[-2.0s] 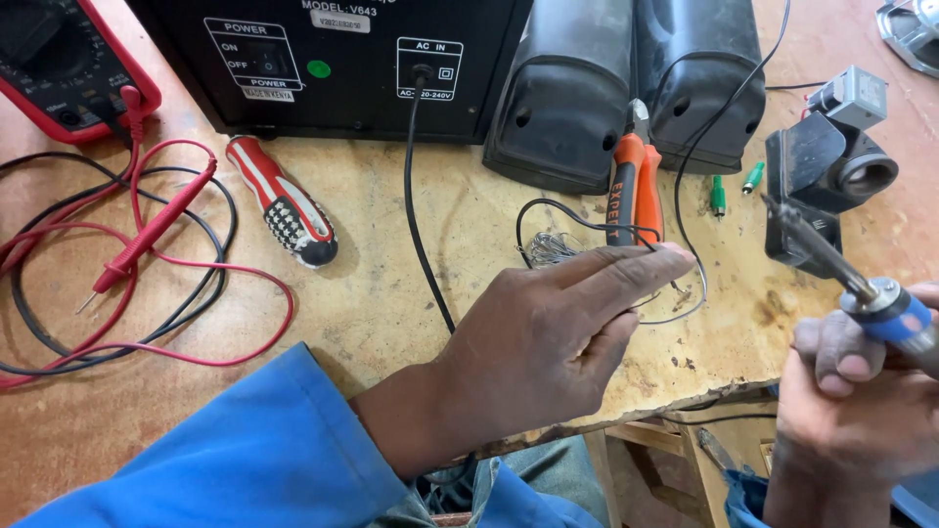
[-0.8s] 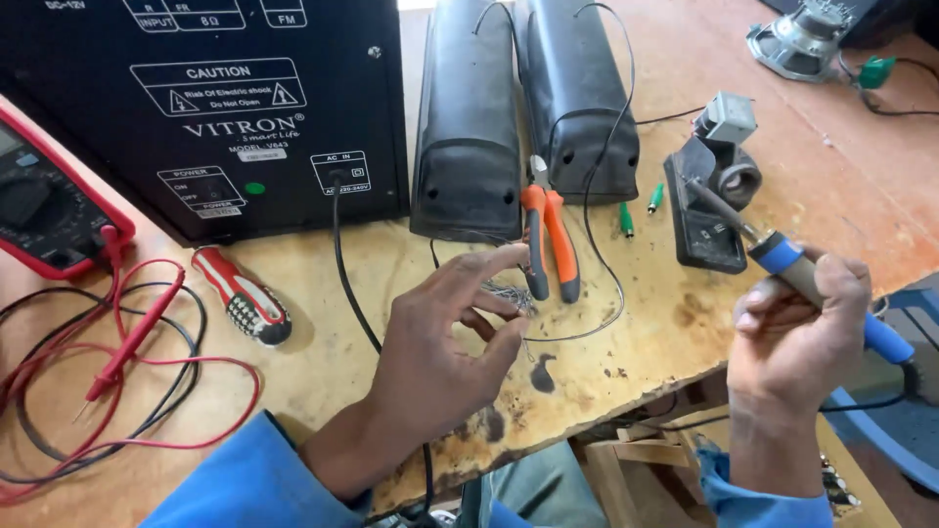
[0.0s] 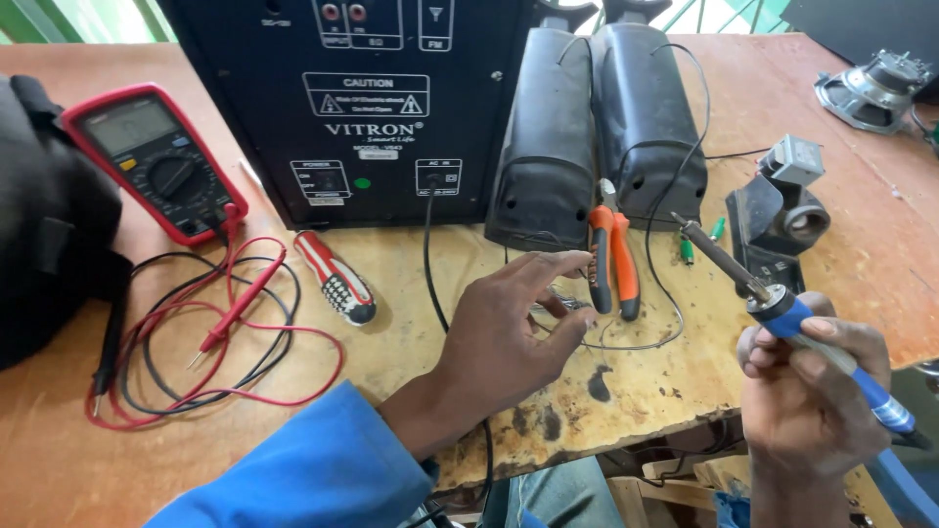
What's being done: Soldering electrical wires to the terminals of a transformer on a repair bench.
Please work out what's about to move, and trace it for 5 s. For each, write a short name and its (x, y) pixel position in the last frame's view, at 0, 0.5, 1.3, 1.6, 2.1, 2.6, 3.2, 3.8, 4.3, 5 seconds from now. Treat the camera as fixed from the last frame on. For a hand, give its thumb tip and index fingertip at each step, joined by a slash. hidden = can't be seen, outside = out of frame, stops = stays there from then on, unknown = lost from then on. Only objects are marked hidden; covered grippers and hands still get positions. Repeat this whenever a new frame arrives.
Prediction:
blue-handled soldering iron: (792, 321) (879, 329) (831, 261) (818, 257) stops
green RCA plug with metal tip: (687, 251) (687, 251) (687, 251) (687, 244) (669, 250) (557, 235) (560, 240) (571, 235) (662, 211) hidden
green plastic plug sleeve: (685, 243) (685, 243) (685, 243) (685, 237) (651, 249) (538, 239) (539, 240) (532, 241) (572, 238) (708, 152)
thin black speaker wire: (536, 246) (544, 232) (586, 242) (588, 237) (585, 242) hidden hidden hidden hidden (646, 152)
left hand: (592, 315)/(588, 255) (582, 306)/(586, 249) (580, 309)/(590, 257) (575, 295)/(590, 256) (584, 284)/(586, 235) (551, 248)/(552, 230) (553, 241)/(547, 251) (527, 228)/(513, 276) (563, 249)/(561, 240) (606, 261)/(624, 264)
right hand: (805, 361)/(812, 335) (893, 324)/(885, 312) (766, 243)/(760, 268) (677, 250)/(704, 250) (686, 255)/(672, 249) (568, 225)/(571, 261) (569, 249)/(560, 245) (578, 243)/(575, 224) (678, 223)/(652, 229) (741, 138)/(702, 189)

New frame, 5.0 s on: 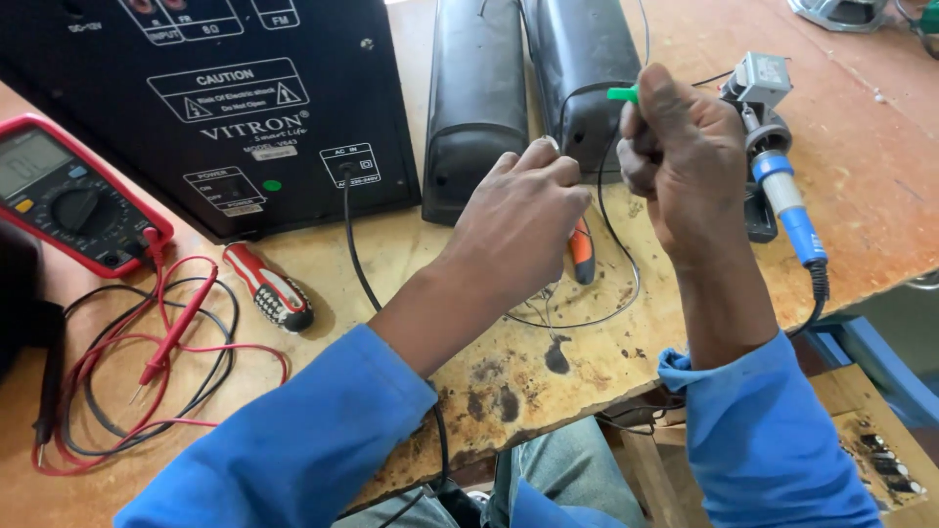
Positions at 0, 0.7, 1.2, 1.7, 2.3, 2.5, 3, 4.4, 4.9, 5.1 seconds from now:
green RCA plug with metal tip: hidden hidden (611, 169) (602, 176) (603, 175) (603, 175) (604, 175) (597, 182) stops
green plastic plug sleeve: (624, 94) (580, 120) (553, 177) (544, 187) (557, 173) (556, 174) (547, 180) (539, 189) (535, 184) (523, 185)
thin black speaker wire: (572, 103) (573, 90) (522, 187) (515, 195) (520, 185) (520, 186) (513, 186) (505, 195) (505, 191) (496, 192)
left hand: (550, 228)/(568, 229) (546, 163)/(530, 187) (508, 188)/(520, 195) (507, 188)/(511, 206) (503, 186)/(522, 199) (504, 188)/(527, 198) (496, 184)/(516, 196) (489, 189)/(487, 214) (497, 188)/(492, 210) (483, 193)/(495, 207)
right hand: (653, 73)/(627, 136) (605, 114)/(567, 141) (570, 167)/(551, 187) (560, 179)/(541, 196) (579, 162)/(549, 182) (578, 163)/(548, 183) (566, 175)/(544, 188) (553, 186)/(541, 194) (547, 185)/(532, 181) (544, 186)/(533, 182)

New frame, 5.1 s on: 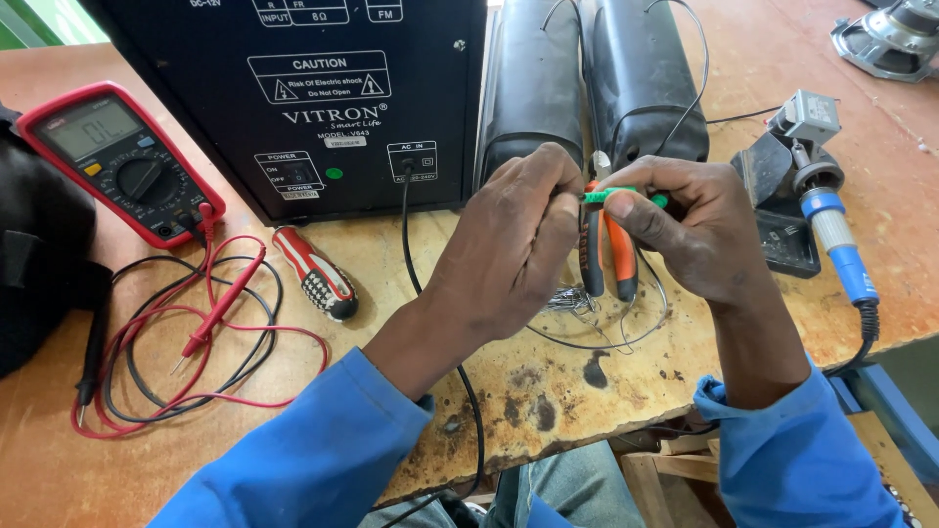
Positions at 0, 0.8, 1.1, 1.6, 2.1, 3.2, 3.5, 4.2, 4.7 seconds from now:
orange-handled cutting pliers: (609, 233) (609, 233) (609, 233) (609, 233) (609, 233) (609, 233) (599, 221) (588, 154) (588, 154)
green RCA plug with metal tip: (659, 199) (671, 194) (670, 195) (663, 198) (671, 192) (659, 236) (631, 233) (684, 232) (725, 231)
green plastic plug sleeve: (599, 197) (572, 212) hidden hidden hidden hidden hidden hidden hidden
thin black speaker wire: (581, 199) (596, 199) (601, 195) (587, 195) (592, 193) (580, 250) (569, 257) (586, 227) (608, 255)
left hand: (572, 199)/(574, 215) (553, 207)/(551, 226) (590, 202)/(578, 223) (587, 197)/(580, 221) (592, 196)/(580, 230) (574, 253)/(575, 279) (561, 262)/(569, 279) (566, 228)/(572, 247) (582, 251)/(582, 260)
right hand: (613, 200)/(596, 195) (615, 186)/(606, 196) (621, 180)/(613, 205) (598, 201)/(599, 197) (610, 188)/(610, 199) (579, 254)/(617, 285) (577, 248)/(584, 266) (618, 180)/(601, 224) (669, 219)/(660, 244)

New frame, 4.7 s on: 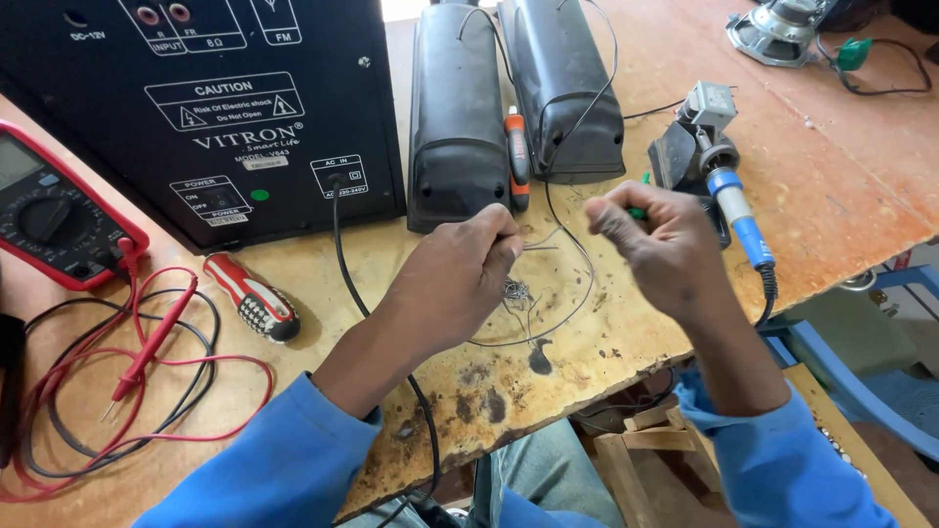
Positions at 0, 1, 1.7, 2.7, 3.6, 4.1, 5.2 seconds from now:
blue-handled soldering iron: (734, 204) (768, 213) (809, 203) stops
black soldering iron stand: (687, 169) (723, 174) (756, 180) stops
grey metal transformer: (709, 106) (709, 106) (709, 106) (704, 109) (725, 48) (629, 269) (632, 237)
thin black speaker wire: (537, 245) (683, 238) (645, 70) (586, 195) (564, 230) (544, 240) (471, 247)
left hand: (512, 244)/(515, 252) (662, 242)/(665, 255) (613, 78)/(611, 104) (555, 197)/(550, 206) (526, 236)/(537, 230) (518, 258)/(517, 236) (535, 288)/(539, 267)
right hand: (589, 206)/(585, 230) (701, 230)/(775, 222) (840, 239)/(871, 270) (709, 119)/(743, 125) (686, 85)/(764, 35) (667, 297)/(665, 269) (556, 288)/(522, 239)

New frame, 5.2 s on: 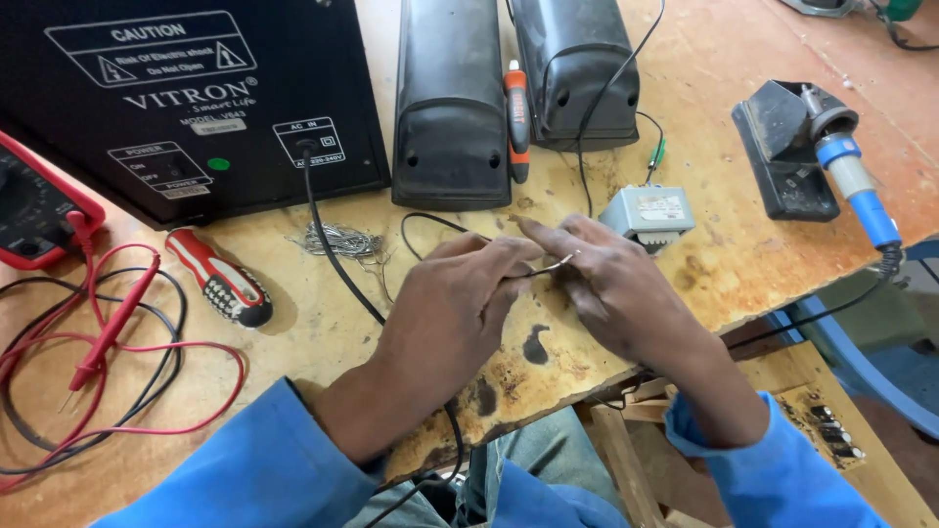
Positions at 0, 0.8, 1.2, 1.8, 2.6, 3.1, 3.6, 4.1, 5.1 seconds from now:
grey metal transformer: (647, 216) (647, 216) (647, 216) (647, 216) (624, 241) (604, 249) (601, 249) (587, 255) (587, 255)
green plastic plug sleeve: hidden (473, 288) (476, 284) hidden hidden hidden hidden (498, 280) hidden
left hand: (533, 275)/(539, 250) (522, 276)/(525, 271) (520, 277)/(525, 262) (533, 281)/(532, 251) (540, 278)/(532, 238) (540, 280)/(532, 243) (541, 288)/(537, 240) (531, 286)/(528, 273) (522, 287)/(519, 290)
right hand: (557, 272)/(520, 216) (541, 295)/(554, 276) (546, 292)/(539, 264) (560, 296)/(557, 266) (604, 269)/(641, 201) (585, 285)/(617, 211) (579, 282)/(622, 195) (598, 269)/(637, 200) (551, 275)/(555, 268)

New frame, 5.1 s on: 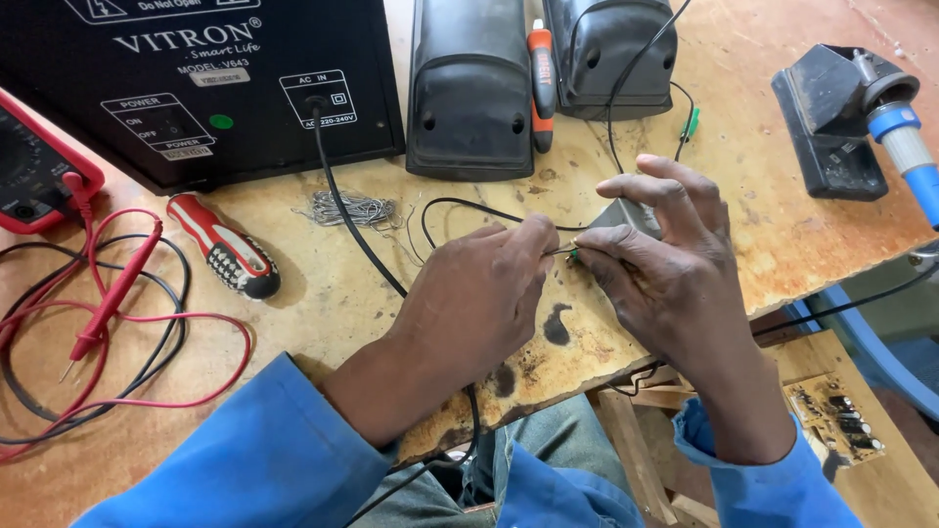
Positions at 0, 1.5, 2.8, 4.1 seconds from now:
blue-handled soldering iron: (905, 148) (905, 148) (905, 148) (929, 149)
thin black speaker wire: (469, 204) (471, 206) (450, 192) (450, 192)
left hand: (546, 262)/(542, 266) (554, 270)/(551, 252) (560, 254)/(544, 209) (604, 169)/(582, 177)
right hand: (579, 248)/(583, 242) (579, 242)/(581, 234) (588, 248)/(613, 193) outside/(880, 144)

